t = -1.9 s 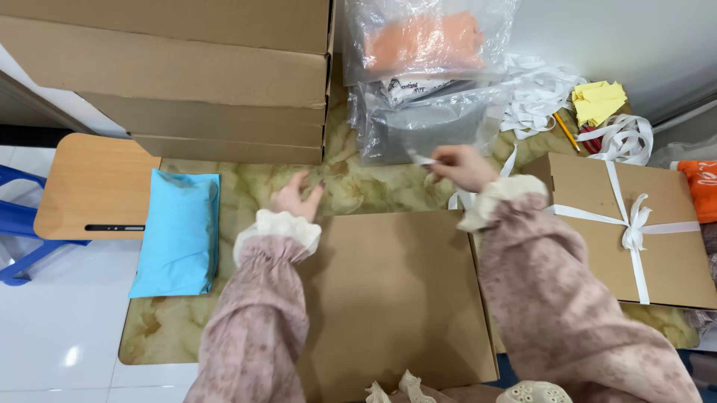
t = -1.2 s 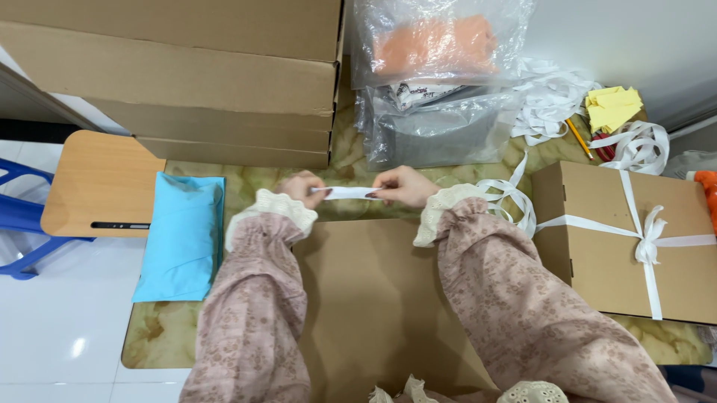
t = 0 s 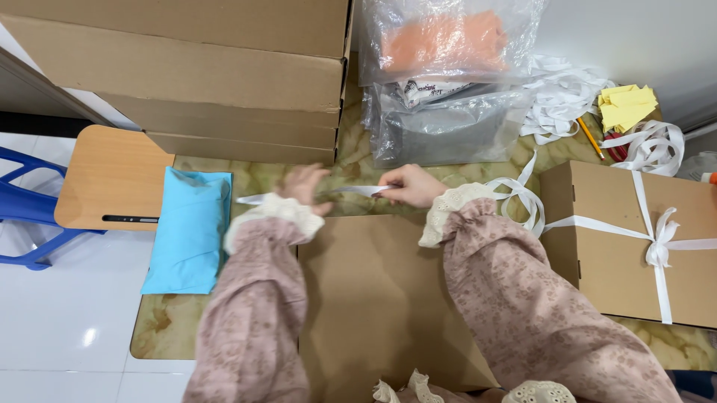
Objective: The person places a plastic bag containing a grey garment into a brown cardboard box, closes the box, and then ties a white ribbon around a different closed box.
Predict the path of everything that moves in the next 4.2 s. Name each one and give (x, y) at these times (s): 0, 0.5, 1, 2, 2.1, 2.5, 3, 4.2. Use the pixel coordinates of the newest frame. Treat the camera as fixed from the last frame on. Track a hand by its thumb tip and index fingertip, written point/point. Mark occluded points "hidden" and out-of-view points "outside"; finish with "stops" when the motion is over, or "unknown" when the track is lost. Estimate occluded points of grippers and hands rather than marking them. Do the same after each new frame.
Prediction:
long white ribbon: (365, 190) (363, 191) (370, 200) (382, 191) (374, 187) (398, 201) (378, 187) (373, 210)
left hand: (331, 207)/(330, 174) (310, 203)/(315, 205) (360, 209)/(362, 205) (333, 199)/(335, 204) (287, 199)/(294, 197) (376, 212)/(381, 181) (309, 196)/(313, 200) (218, 226)/(218, 221)
right hand: (383, 196)/(380, 197) (398, 196)/(398, 200) (373, 206)/(372, 207) (414, 198)/(413, 200) (429, 193)/(427, 197) (396, 207)/(398, 210) (441, 193)/(439, 197) (496, 211)/(498, 207)

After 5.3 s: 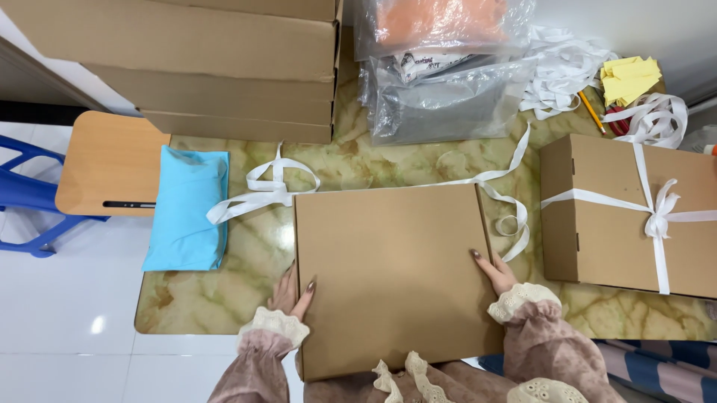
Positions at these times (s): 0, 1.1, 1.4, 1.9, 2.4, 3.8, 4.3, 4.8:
flat brown cardboard box: (394, 275) (435, 232) (421, 225) stops
long white ribbon: (286, 196) (286, 196) (286, 196) (286, 199) (290, 197) (324, 180) (350, 182) (297, 195)
left hand: (310, 288)/(294, 265) (350, 238)/(325, 210) (348, 216)/(329, 198) (290, 200)/(298, 221) (278, 194)/(282, 205) (283, 186)/(290, 196) (273, 191)/(282, 196) (260, 192)/(271, 199)
right hand: (475, 252)/(473, 247) (537, 213)/(534, 203) (490, 197)/(501, 189) (513, 195)/(519, 189) (547, 205)/(546, 207) (572, 144)/(580, 147) outside (503, 208)/(509, 201)

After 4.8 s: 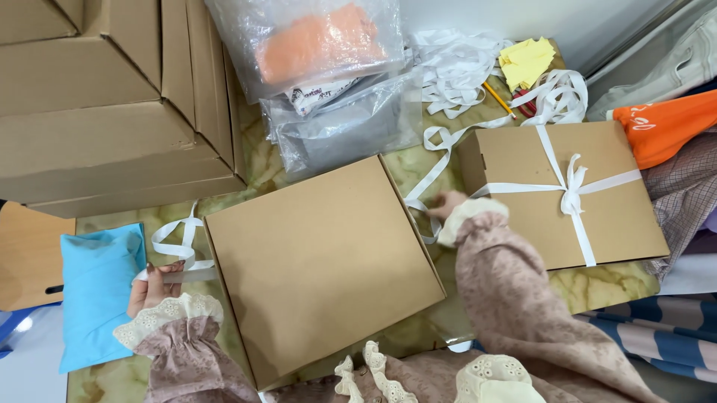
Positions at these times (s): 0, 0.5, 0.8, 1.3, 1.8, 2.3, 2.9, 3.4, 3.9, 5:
long white ribbon: (188, 262) (179, 267) (171, 273) (140, 274) (120, 280) (215, 260) (277, 184) (327, 219) (313, 214) (294, 232)
left hand: (152, 266)/(169, 270) (140, 266)/(156, 268) (116, 264)/(137, 269) (59, 252)/(90, 256) (53, 251)/(90, 257) (139, 251)/(161, 244) (265, 208)/(291, 160) (239, 220)/(236, 223) (209, 230)/(210, 239) (236, 271)/(217, 263)
right hand: (425, 214)/(432, 204) (439, 173)/(432, 183) (448, 145)/(452, 159) (411, 133)/(387, 134) (194, 200)/(168, 179) (276, 247)/(250, 216) (302, 200)/(313, 235) (453, 137)/(466, 169) (467, 96)/(471, 126) (359, 68)/(360, 81)

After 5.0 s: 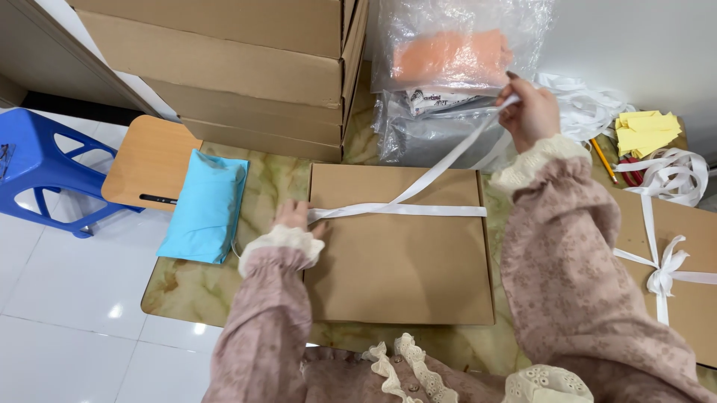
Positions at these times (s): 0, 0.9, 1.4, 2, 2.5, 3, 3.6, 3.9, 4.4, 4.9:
long white ribbon: (392, 207) (364, 219) (364, 227) (365, 240) (383, 248) (393, 271) (426, 234) (438, 232) (459, 234) (463, 233)
left hand: (323, 226)/(309, 214) (348, 256)/(338, 244) (358, 281)/(350, 271) (371, 309)/(376, 319) (395, 380)/(386, 368) (353, 269)/(353, 270) (426, 205)/(416, 225) (431, 193)/(439, 211) (442, 198)/(443, 216) (463, 217)/(458, 217)
right hand: (508, 83)/(505, 94) (375, 228)/(369, 241) (361, 243)/(362, 242) (366, 255)/(368, 255) (394, 272)/(399, 270) (401, 302)/(403, 303) (400, 288)/(398, 290) (406, 292)/(405, 296) (424, 284)/(424, 290) (413, 289)/(412, 293)

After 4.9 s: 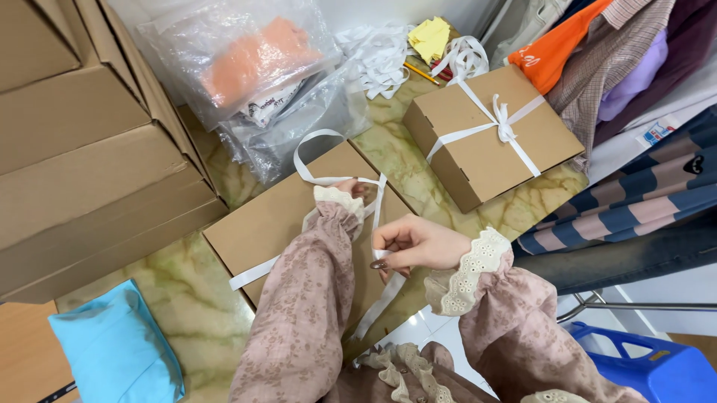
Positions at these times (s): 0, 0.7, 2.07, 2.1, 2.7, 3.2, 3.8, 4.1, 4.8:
flat brown cardboard box: (316, 252) (316, 252) (316, 252) (316, 252) (381, 232) (379, 236) (378, 246) stops
long white ribbon: (378, 193) (354, 206) (343, 216) (343, 216) (375, 206) (370, 211) (368, 225) (370, 224) (377, 217)
left hand: (367, 180)/(364, 183) (347, 189)/(345, 194) (284, 198)/(283, 199) (284, 198)/(284, 200) (300, 217)/(298, 219) (289, 208)/(288, 211) (291, 220)/(288, 223) (299, 223)/(294, 229) (310, 199)/(304, 203)
right hand: (378, 265)/(380, 269) (350, 246)/(353, 252) (403, 297)/(406, 304) (404, 297)/(406, 302) (465, 237)/(465, 242) (469, 248)/(469, 254) (464, 257)/(463, 261) (462, 256)/(460, 257) (465, 249)/(474, 245)

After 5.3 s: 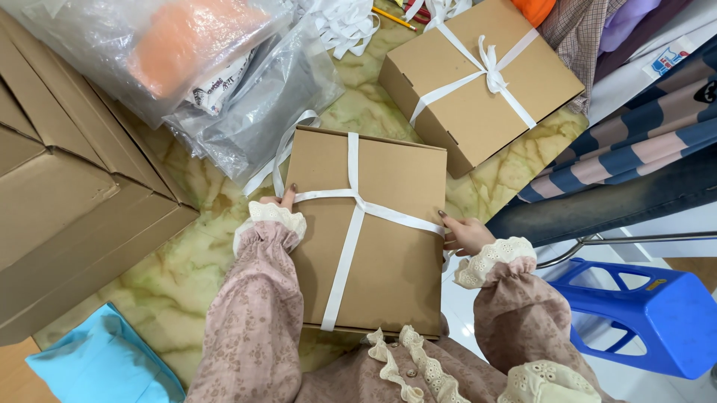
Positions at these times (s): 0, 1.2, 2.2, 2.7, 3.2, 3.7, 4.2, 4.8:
flat brown cardboard box: (367, 229) (368, 226) (370, 176) (391, 260) (368, 253) stops
long white ribbon: (358, 200) (362, 199) (333, 181) (341, 245) (337, 253) (335, 249) (336, 254) (336, 266)
left hand: (300, 188)/(291, 208) (299, 194)/(295, 216) (216, 205)/(219, 182) (254, 244)/(232, 213) (301, 279)/(262, 265) (272, 256)/(271, 258) (271, 235)/(274, 250) (248, 197)/(260, 208)
right hand: (436, 214)/(444, 227) (425, 197)/(433, 207) (493, 170)/(471, 156) (491, 193)/(480, 172) (444, 225)/(453, 207) (443, 216)/(454, 206) (450, 195)/(452, 184) (473, 164)/(473, 149)

